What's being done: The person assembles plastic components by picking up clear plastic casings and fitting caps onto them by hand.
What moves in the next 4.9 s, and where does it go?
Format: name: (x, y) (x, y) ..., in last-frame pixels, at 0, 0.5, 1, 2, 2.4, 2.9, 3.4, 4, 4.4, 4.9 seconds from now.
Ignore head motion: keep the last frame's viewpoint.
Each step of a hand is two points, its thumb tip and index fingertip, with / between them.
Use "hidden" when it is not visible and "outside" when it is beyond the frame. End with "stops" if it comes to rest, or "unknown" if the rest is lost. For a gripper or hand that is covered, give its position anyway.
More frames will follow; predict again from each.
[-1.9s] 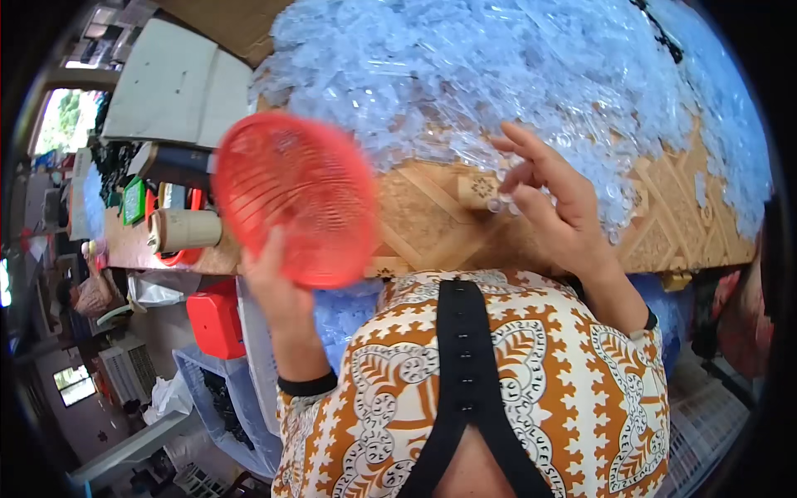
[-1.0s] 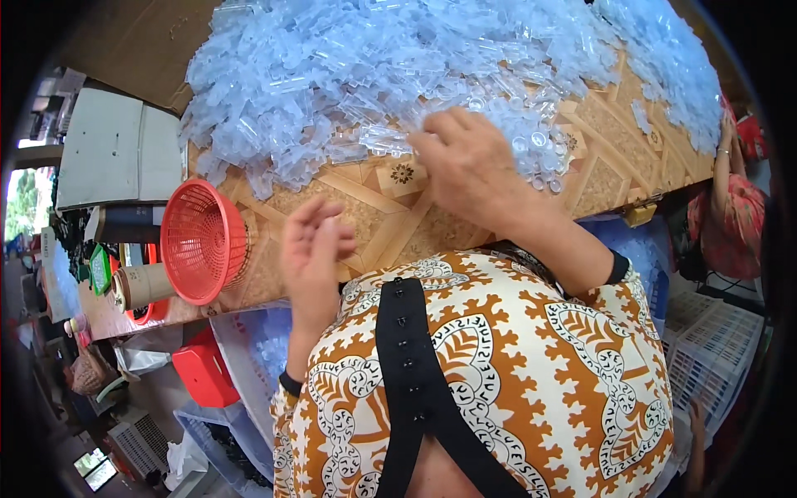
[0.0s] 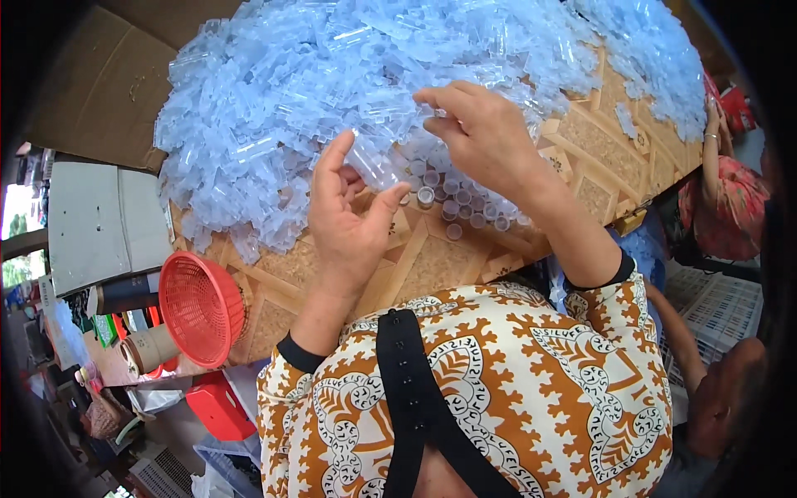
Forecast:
clear plastic casing half: (376, 162) (361, 152) (334, 141) (391, 187) (399, 204) stops
clear plastic casing half: hidden (405, 84) (372, 149) (404, 183) (413, 199) stops
left hand: (403, 189)/(351, 138) (393, 179)/(339, 128) (368, 177)/(316, 119) (410, 230)/(376, 154) (422, 248)/(381, 169) (417, 239)/(372, 163) (421, 241)/(373, 164) (422, 249)/(384, 168) (418, 238)/(393, 169) (414, 238)/(387, 169)
right hand: (429, 123)/(420, 101) (403, 105)/(402, 81) (395, 169)/(352, 117) (413, 229)/(396, 144) (427, 252)/(405, 156) (425, 246)/(405, 157) (425, 241)/(409, 154) (422, 243)/(412, 163) (417, 237)/(410, 164) (416, 239)/(407, 165)

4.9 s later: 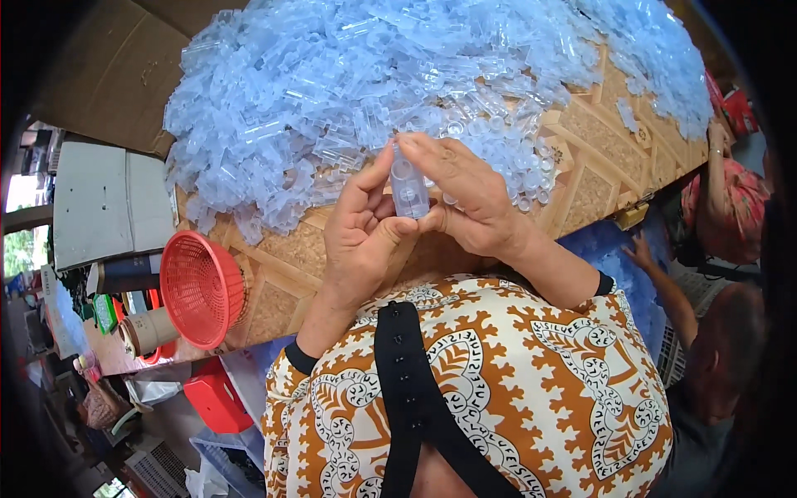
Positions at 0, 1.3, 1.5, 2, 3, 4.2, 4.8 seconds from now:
clear plastic casing half: (403, 183) (373, 192) (383, 205) (423, 231) (422, 253) hidden hidden
clear plastic casing half: (415, 181) (370, 181) (380, 196) (424, 222) (421, 246) hidden hidden
small round clear cap: (454, 213) (454, 213) (449, 212) (430, 211) hidden hidden hidden
clear plastic casing half: hidden hidden hidden hidden hidden (341, 196) (404, 234)
left hand: (414, 217)/(388, 150) (380, 207)/(363, 172) (382, 216)/(370, 181) (419, 241)/(404, 201) (426, 260)/(425, 234) (294, 228)/(277, 213) (410, 264)/(384, 215)
right hand: (417, 220)/(408, 144) (453, 196)/(444, 178) (459, 216)/(446, 206) (442, 210)/(430, 197) (434, 252)/(413, 222) (375, 198)/(365, 189) (424, 231)/(415, 218)

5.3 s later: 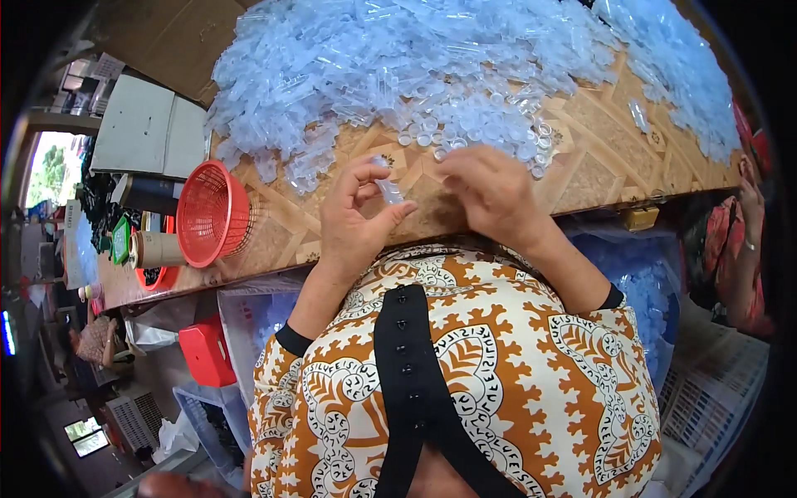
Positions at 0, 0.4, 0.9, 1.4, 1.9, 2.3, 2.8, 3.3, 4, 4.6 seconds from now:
clear plastic casing half: (387, 186) (366, 183) (367, 179) (372, 171) (372, 175) (369, 179) (376, 172) (388, 160) (402, 162) (389, 156)
clear plastic casing half: hidden hidden hidden (390, 115) (399, 151) (411, 180) (419, 147) (407, 152) (415, 159) (404, 154)
left hand: (411, 208)/(388, 172) (390, 201)/(358, 172) (391, 196)/(357, 167) (404, 187)/(355, 155) (403, 193)/(355, 155) (393, 196)/(355, 157) (398, 199)/(362, 143) (413, 199)/(375, 131) (419, 205)/(394, 138) (407, 189)/(381, 133)
right hand: (462, 176)/(451, 169) (477, 153)/(469, 141) (388, 112)/(377, 92) (395, 106)/(388, 76) (405, 143)/(395, 131) (428, 184)/(417, 166) (427, 166)/(405, 127) (416, 194)/(404, 123) (416, 205)/(404, 131) (407, 192)/(402, 128)

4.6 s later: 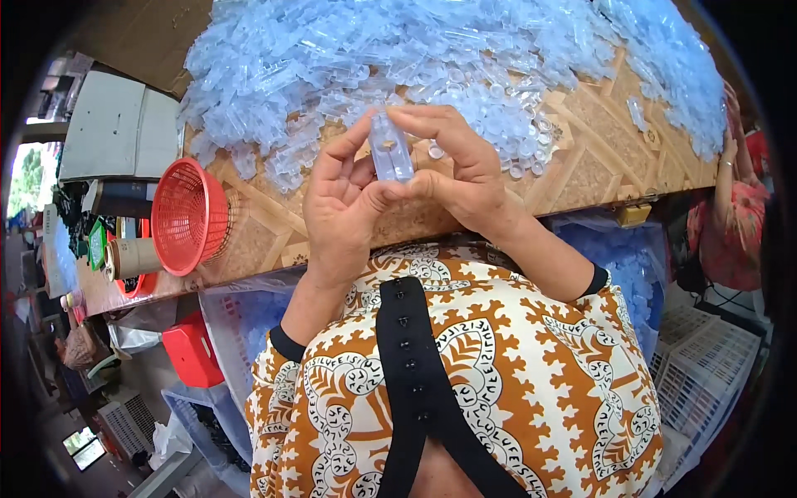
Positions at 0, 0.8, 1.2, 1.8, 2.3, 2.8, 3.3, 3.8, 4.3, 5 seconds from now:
clear plastic casing half: (382, 149) (390, 177) (408, 212) (429, 193) (419, 190) (416, 201) (408, 211) (421, 221) (299, 294) hidden
clear plastic casing half: (398, 147) (386, 167) (406, 202) (429, 183) (421, 181) (417, 192) (410, 202) (421, 213) (298, 287) hidden
small round clear cap: hidden hidden hidden hidden (448, 172) (436, 166) (416, 190) hidden hidden hidden
left hand: (402, 185)/(373, 124) (401, 183)/(390, 148) (426, 218)/(413, 184) (439, 208)/(423, 169) (434, 197)/(415, 163) (432, 209)/(404, 158) (432, 227)/(400, 143) (435, 231)/(432, 167) (308, 300)/(304, 281) (371, 128)/(375, 89)
right hand: (401, 187)/(396, 119) (422, 168)/(412, 141) (441, 201)/(436, 185) (524, 166)/(526, 168) (455, 177)/(443, 164) (436, 176)/(423, 159) (417, 193)/(400, 176) (430, 213)/(399, 183) (459, 177)/(437, 172) (417, 135)/(401, 115)

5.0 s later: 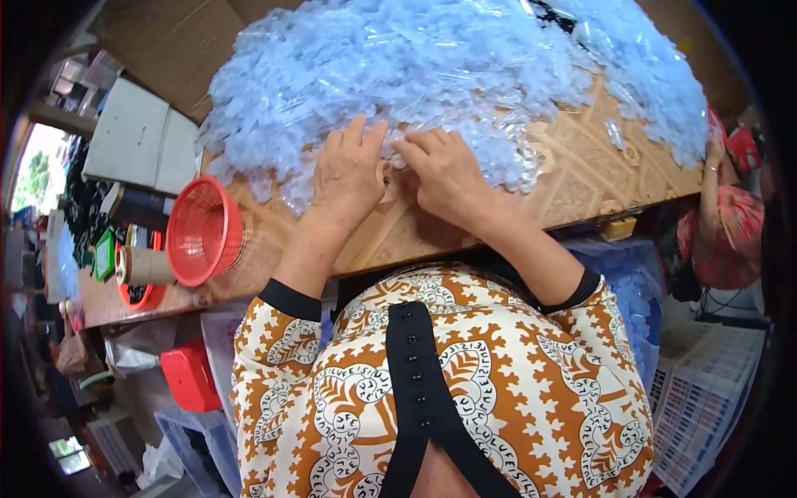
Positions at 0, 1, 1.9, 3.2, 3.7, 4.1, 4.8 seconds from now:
clear plastic casing half: hidden (389, 128) (343, 173) (377, 181) (397, 176) stops
clear plastic casing half: hidden hidden (383, 148) (397, 188) (416, 173) (420, 175) (412, 175)
left hand: (376, 162)/(380, 126) (381, 133)/(368, 122) (363, 189)/(334, 157) (389, 209)/(369, 150) (417, 217)/(381, 136) (418, 218)/(394, 142) (403, 199)/(396, 157)
right hand: (417, 168)/(403, 149) (402, 146)/(400, 110) (405, 154)/(402, 144) (402, 223)/(386, 155) (417, 213)/(412, 139) (421, 213)/(420, 143) (411, 207)/(414, 156)

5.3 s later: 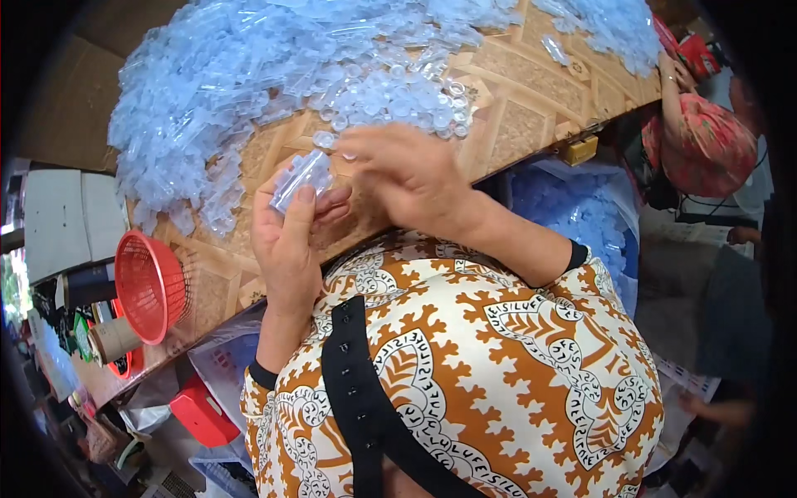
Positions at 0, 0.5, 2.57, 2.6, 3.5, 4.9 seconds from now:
clear plastic casing half: (304, 186) (349, 192) (259, 367) (263, 369) hidden hidden
clear plastic casing half: (296, 178) (346, 183) (258, 362) (262, 364) hidden hidden
clear plastic casing half: hidden hidden hidden hidden (263, 229) (261, 203)
left hand: (302, 188)/(297, 163) (361, 200)/(347, 166) (272, 374)/(255, 345) (269, 373)/(250, 346) (281, 244)/(233, 212) (287, 231)/(245, 171)
right hand: (371, 168)/(354, 140) (473, 136)/(475, 129) (287, 208)/(270, 199) (276, 203)/(260, 196) (262, 207)/(271, 210) (300, 203)/(266, 139)

